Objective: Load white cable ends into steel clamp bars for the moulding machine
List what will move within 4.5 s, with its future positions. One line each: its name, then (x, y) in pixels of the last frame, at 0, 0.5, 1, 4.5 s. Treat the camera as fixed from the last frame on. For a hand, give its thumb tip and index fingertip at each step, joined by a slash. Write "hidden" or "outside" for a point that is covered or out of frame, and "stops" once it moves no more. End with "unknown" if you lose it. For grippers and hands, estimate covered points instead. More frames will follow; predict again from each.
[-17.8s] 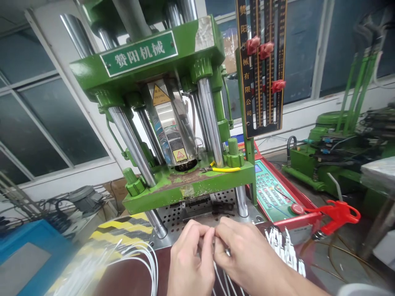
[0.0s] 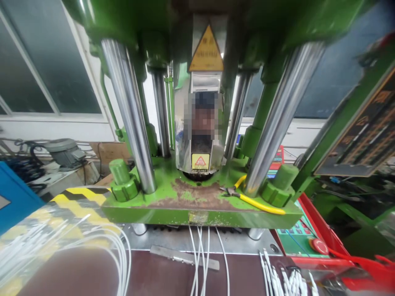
steel clamp bar: (184, 257) (184, 257) (184, 257) outside

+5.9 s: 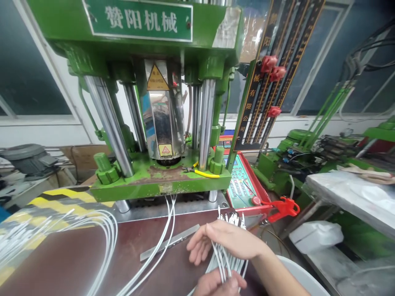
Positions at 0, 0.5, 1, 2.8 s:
bunch of white cables: (223, 265) (222, 276) (177, 260) (182, 277)
right hand: (206, 224)/(190, 250) (202, 239)/(189, 248) (213, 287)/(216, 270) (193, 248)/(195, 232)

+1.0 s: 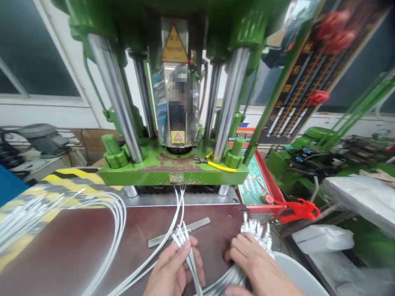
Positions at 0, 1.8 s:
bunch of white cables: (188, 253) (192, 269)
left hand: (191, 243)/(198, 245) (196, 263)/(204, 270)
right hand: (224, 284)/(226, 266) (203, 241)/(204, 225)

